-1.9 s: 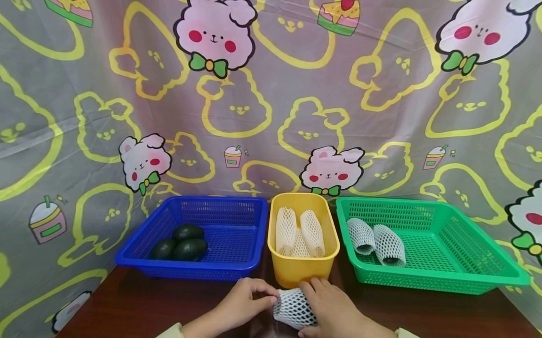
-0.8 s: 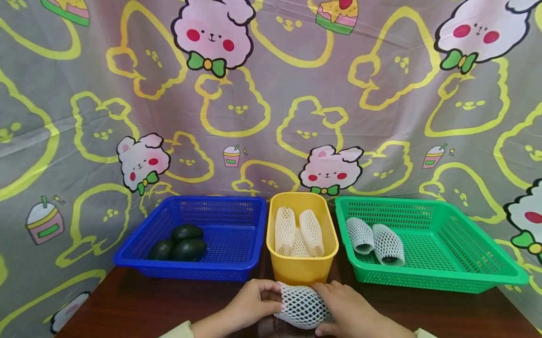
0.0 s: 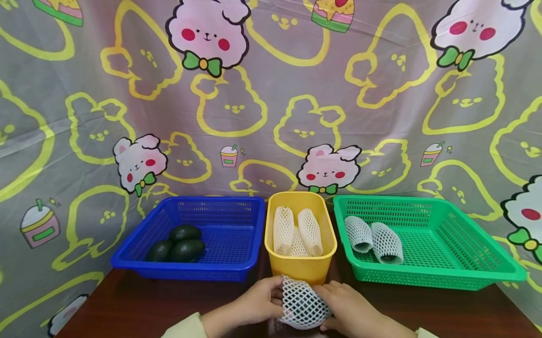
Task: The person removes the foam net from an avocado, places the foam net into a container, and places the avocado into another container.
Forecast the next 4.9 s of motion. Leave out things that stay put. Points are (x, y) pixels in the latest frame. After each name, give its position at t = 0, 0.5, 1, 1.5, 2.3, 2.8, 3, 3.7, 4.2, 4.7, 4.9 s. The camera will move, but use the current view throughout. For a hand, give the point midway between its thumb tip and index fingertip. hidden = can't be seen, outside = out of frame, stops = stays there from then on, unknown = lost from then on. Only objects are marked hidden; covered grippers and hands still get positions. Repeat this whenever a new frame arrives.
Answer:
dark green avocado: (303, 305) (303, 307) (301, 307) (295, 305) (286, 301) (284, 301) (282, 301) (274, 299) (269, 298) stops
white foam net sleeve: (303, 304) (305, 306) (304, 306) (302, 305) (304, 303) (302, 303) (303, 303) (320, 298) (325, 295) (323, 290) (320, 284)
left hand: (292, 304) (290, 309) (290, 309) (286, 308) (282, 302) (283, 304) (282, 304) (273, 300) (266, 299) stops

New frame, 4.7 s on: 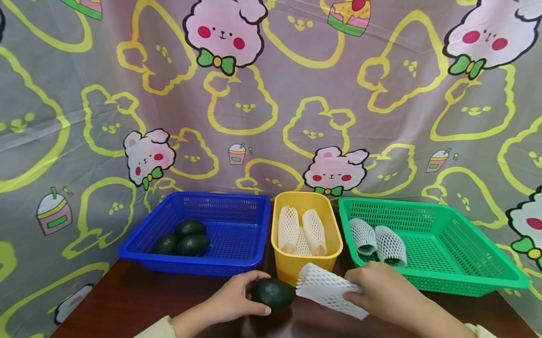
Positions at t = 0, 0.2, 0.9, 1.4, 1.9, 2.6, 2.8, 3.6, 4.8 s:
dark green avocado: (273, 295) (272, 295) (272, 295) (272, 295) (272, 295) (271, 295) (270, 295) (269, 293) (253, 283)
white foam net sleeve: (329, 289) (327, 283) (320, 224) (314, 209) (310, 215) (305, 218) (305, 218) (307, 221) (311, 221)
right hand: (346, 300) (342, 292) (329, 236) (321, 216) (313, 216) (307, 228) (307, 230) (310, 220) (300, 228)

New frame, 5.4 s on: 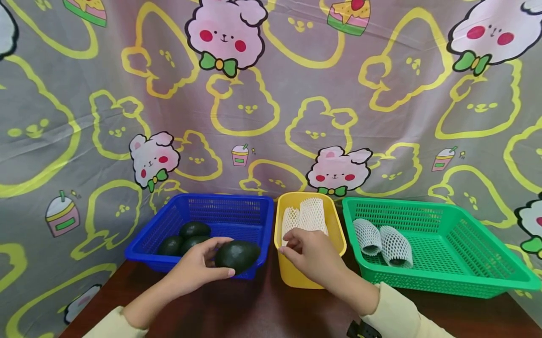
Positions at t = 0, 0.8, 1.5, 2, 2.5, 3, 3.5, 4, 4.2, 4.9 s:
dark green avocado: (237, 256) (226, 224) (225, 223) (227, 229) stops
left hand: (233, 257) (223, 224) (224, 223) (228, 230) (227, 234) (225, 235) (225, 233) (225, 231) (226, 230) (227, 223)
right hand: (281, 247) (260, 274) (255, 271) (253, 270) (253, 270) (253, 270) (253, 269) (255, 271) (257, 273) (276, 284)

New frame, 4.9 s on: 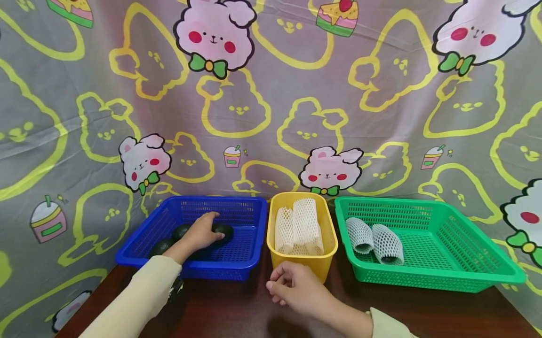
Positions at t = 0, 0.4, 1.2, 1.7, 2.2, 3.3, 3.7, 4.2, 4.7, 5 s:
left hand: (220, 225) (222, 226) (260, 245) (302, 269) (340, 284) (360, 272) stops
right hand: (269, 286) (293, 268) (343, 239) (371, 224) (387, 222) (388, 232) (384, 240) (383, 243) (386, 241) (389, 239)

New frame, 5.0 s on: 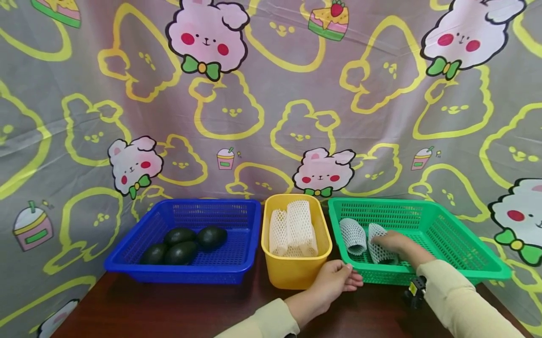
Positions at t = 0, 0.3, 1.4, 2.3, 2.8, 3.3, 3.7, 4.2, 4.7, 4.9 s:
dark green avocado: (382, 245) (389, 240) (382, 231) (345, 251) (322, 273) (302, 299) (297, 306) (294, 309) stops
white foam net sleeve: (381, 243) (387, 238) (379, 228) (342, 248) (318, 270) (297, 298) (292, 305) (289, 308) stops
left hand: (356, 271) (356, 271) (352, 283) (312, 287) (286, 288) (271, 295) (265, 299) (264, 302) (268, 302) (271, 299)
right hand: (381, 239) (387, 237) (380, 224) (340, 244) (317, 274) (299, 303) (295, 311) (291, 313) stops

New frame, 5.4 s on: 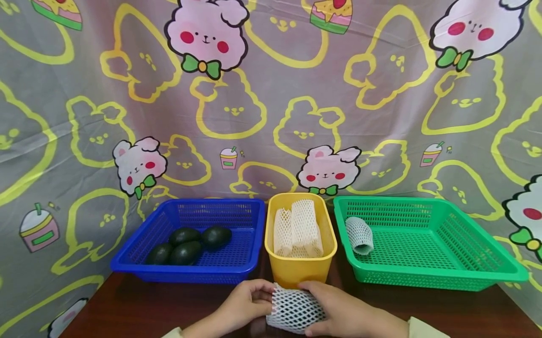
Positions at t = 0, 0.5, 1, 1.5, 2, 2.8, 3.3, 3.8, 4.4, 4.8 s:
dark green avocado: (300, 311) (304, 311) (304, 310) (301, 310) (296, 308) (283, 302) (283, 303) (274, 303) (266, 300) (263, 301)
white foam net sleeve: (296, 310) (300, 311) (304, 310) (305, 311) (304, 310) (306, 307) (304, 309) (313, 308) (326, 295) (321, 262)
left hand: (276, 302) (279, 307) (295, 312) (297, 313) (288, 309) (281, 303) (282, 306) (275, 304) (264, 300) (262, 301)
right hand: (300, 310) (308, 314) (307, 316) (308, 317) (312, 317) (319, 313) (312, 314) (320, 312) (333, 297) (330, 265)

